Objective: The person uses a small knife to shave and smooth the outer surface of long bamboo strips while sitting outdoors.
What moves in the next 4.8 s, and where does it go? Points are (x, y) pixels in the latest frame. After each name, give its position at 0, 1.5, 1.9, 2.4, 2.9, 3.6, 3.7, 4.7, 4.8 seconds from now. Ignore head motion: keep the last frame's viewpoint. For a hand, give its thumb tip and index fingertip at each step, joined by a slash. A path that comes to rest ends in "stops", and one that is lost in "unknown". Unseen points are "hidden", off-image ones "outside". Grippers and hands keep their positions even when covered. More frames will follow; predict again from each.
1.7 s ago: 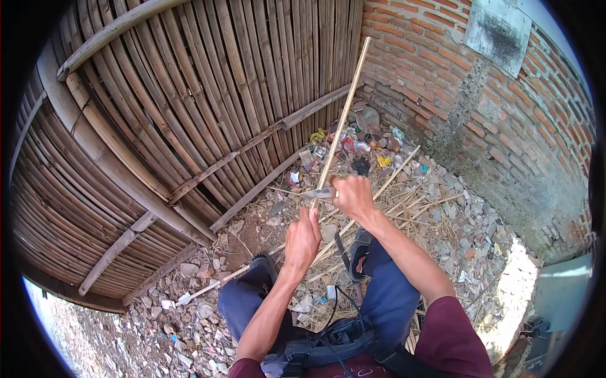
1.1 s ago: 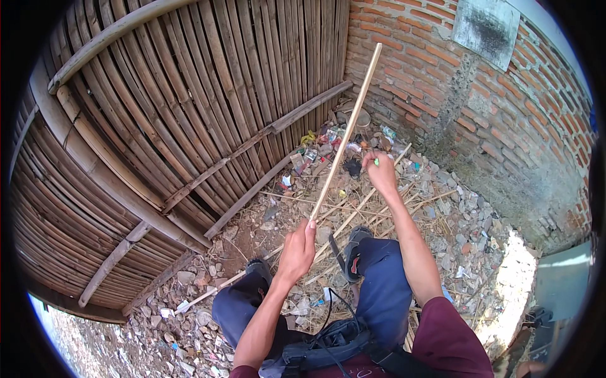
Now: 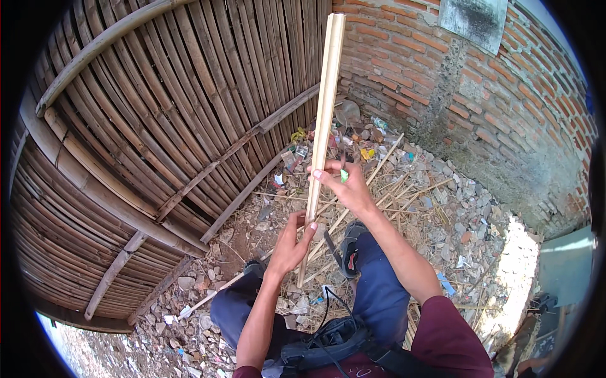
long pale bamboo strip: (319, 159) (291, 178) (283, 180) (275, 180) (276, 180) (276, 169) (279, 169) (297, 188) (298, 187)
small green-handled knife: (344, 169) (324, 190) (325, 175) (316, 175) (318, 180) (328, 182) (329, 183) (310, 177) (312, 174)
left hand: (314, 225)/(305, 214) (298, 217)/(294, 214) (293, 216)/(294, 213) (285, 211)/(293, 210) (293, 213)/(296, 202) (286, 213)/(281, 199) (287, 215)/(281, 201) (296, 221)/(290, 211) (296, 221)/(290, 212)
right hand: (318, 171)/(312, 169) (305, 206)/(301, 190) (318, 184)/(317, 169) (313, 184)/(308, 166) (315, 186)/(309, 163) (322, 189)/(316, 164) (322, 189)/(316, 165) (323, 179)/(322, 179) (323, 175)/(323, 175)

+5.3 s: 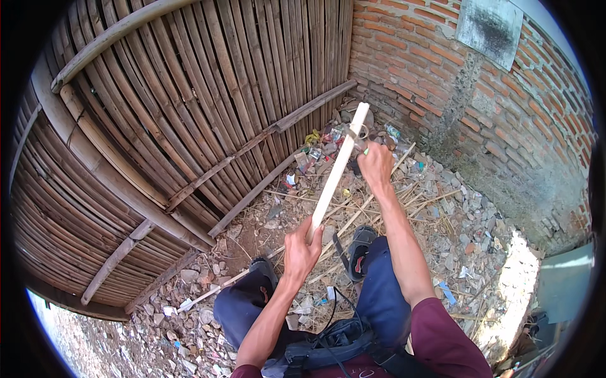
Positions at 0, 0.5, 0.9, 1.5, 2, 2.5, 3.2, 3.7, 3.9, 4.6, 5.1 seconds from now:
long pale bamboo strip: (330, 186) (320, 180) (317, 178) (332, 189) (326, 181) (323, 180) (315, 177) (311, 176) stops
small green-handled knife: (361, 146) (365, 155) (319, 198) (366, 150) (329, 188) (331, 188) (331, 190) (315, 187) (315, 187) (314, 191) (317, 184)
left hand: (318, 228)/(313, 218) (309, 222)/(309, 220) (307, 221)/(306, 227) (318, 230)/(312, 234) (314, 221)/(312, 227) (317, 222)/(310, 225) (311, 219)/(304, 222) (308, 215)/(302, 218) (310, 216)/(303, 218) (303, 214)/(300, 218) (305, 213)/(301, 216)
right hand: (364, 155)/(363, 156) (366, 156)/(363, 152) (329, 198)/(326, 198) (369, 159)/(366, 157) (339, 193)/(336, 191) (338, 194)/(333, 190) (327, 197)/(331, 177) (322, 198)/(322, 186) (322, 197)/(322, 186) (319, 199)/(321, 192) (322, 190)/(325, 186)

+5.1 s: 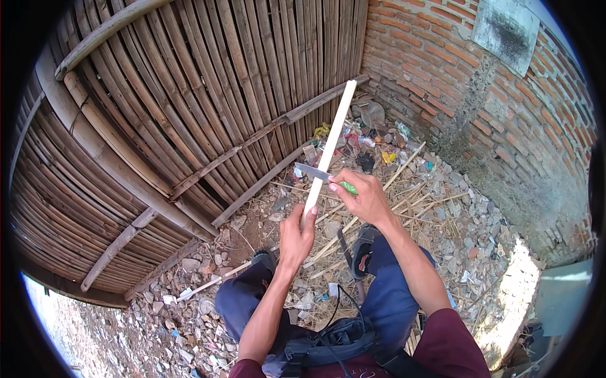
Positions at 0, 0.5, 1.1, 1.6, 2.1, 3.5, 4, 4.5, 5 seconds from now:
long pale bamboo strip: (322, 169) (327, 172) (326, 168) (327, 167) (336, 174) (311, 177) (313, 178) (316, 178) (323, 181)
small green-handled knife: (329, 179) (349, 164) (336, 176) (338, 174) (358, 144) (332, 177) (320, 193) (329, 180) (350, 156)
left hand: (315, 208)/(311, 210) (318, 212)/(314, 216) (313, 210)/(313, 218) (314, 209)/(315, 220) (321, 215)/(318, 224) (299, 222)/(295, 226) (301, 221)/(297, 225) (306, 220)/(301, 223) (310, 223)/(305, 229)
right hand: (335, 186)/(338, 181) (353, 173)/(358, 162) (340, 187)/(343, 179) (342, 183)/(344, 179) (360, 152)/(361, 150) (338, 185)/(340, 182) (326, 202)/(327, 199) (334, 188)/(336, 186) (355, 161)/(356, 160)

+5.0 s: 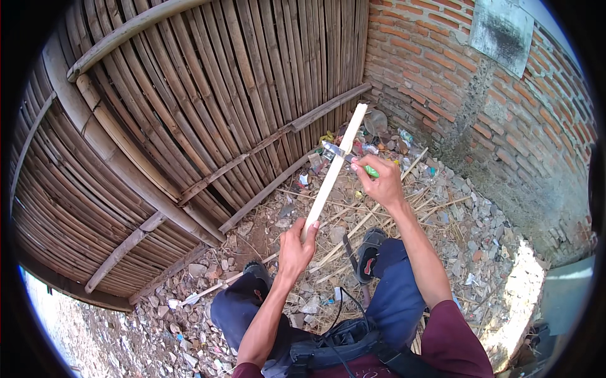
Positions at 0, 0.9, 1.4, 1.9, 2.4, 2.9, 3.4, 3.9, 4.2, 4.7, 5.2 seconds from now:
long pale bamboo strip: (328, 184) (308, 179) (311, 182) (317, 183) (324, 181) (324, 181) (323, 178) (317, 177) (325, 181) (323, 178) (325, 176)
small green-handled knife: (352, 160) (342, 174) (311, 202) (334, 176) (335, 186) (321, 200) (322, 197) (382, 159) (321, 202) (320, 201) (324, 197)
left hand: (316, 224)/(310, 231) (292, 221)/(292, 236) (292, 222)/(297, 241) (297, 224)/(301, 242) (301, 221)/(305, 245) (302, 221)/(305, 244) (302, 218)/(305, 242) (299, 220)/(301, 238) (308, 224)/(307, 236) stops
right hand: (357, 165)/(358, 164) (347, 179)/(347, 177) (316, 210)/(318, 206) (337, 184)/(338, 182) (340, 193)/(341, 190) (325, 208)/(326, 204) (328, 203)/(329, 200) (377, 161)/(377, 162) (328, 208)/(328, 204) (326, 209)/(327, 206) (334, 198)/(336, 198)

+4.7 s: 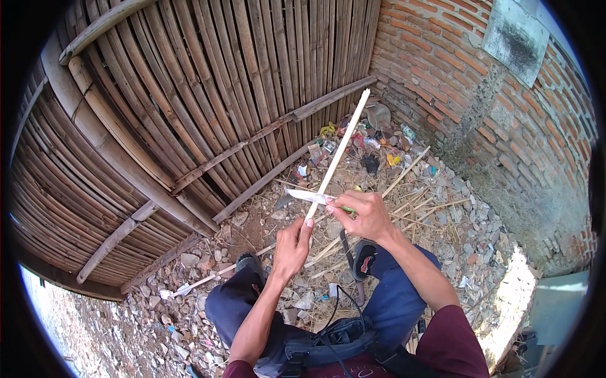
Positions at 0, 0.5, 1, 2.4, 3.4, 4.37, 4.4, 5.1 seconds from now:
long pale bamboo strip: (329, 174) (333, 172) (312, 183) (318, 178) (329, 191) (317, 182) (318, 182) (323, 182)
small green-handled knife: (327, 199) (331, 195) (372, 166) (328, 189) (418, 130) (322, 194) (326, 191) (329, 195)
left hand: (310, 221)/(306, 232) (312, 220)/(307, 233) (294, 229)/(290, 242) (300, 227)/(296, 238) (307, 236)/(301, 244) (295, 224)/(298, 246) stops
right hand: (332, 209)/(334, 205) (342, 198)/(344, 197) (372, 174)/(374, 173) (334, 200)/(334, 197) (415, 132)/(415, 136) (324, 209)/(326, 207) (327, 202)/(328, 201) (335, 202)/(336, 198)

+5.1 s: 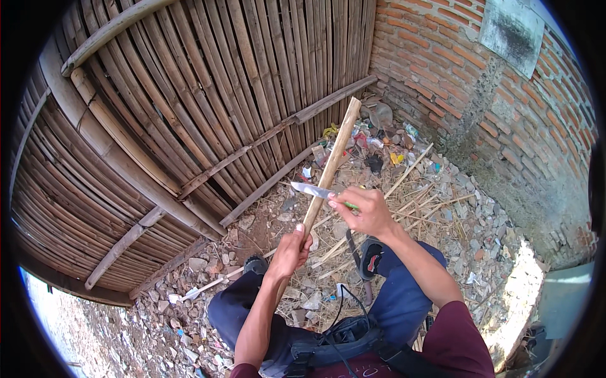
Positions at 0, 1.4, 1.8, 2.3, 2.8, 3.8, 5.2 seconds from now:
long pale bamboo strip: (325, 182) (321, 181) (323, 180) (322, 186) (298, 170) (316, 175) (319, 177)
small green-handled knife: (330, 195) (323, 200) (336, 179) (366, 131) (354, 138) (326, 184) (318, 200)
left hand: (300, 224)/(306, 248) (303, 224)/(305, 238) (303, 223)/(305, 238) (303, 229)/(304, 240) (287, 218)/(291, 234) (301, 223)/(297, 230) (306, 223)/(300, 229)
right hand: (336, 201)/(338, 198) (328, 208)/(330, 205) (338, 193)/(339, 190) (374, 135)/(373, 137) (362, 145)/(363, 144) (329, 195)/(330, 192) (324, 210)/(326, 206)

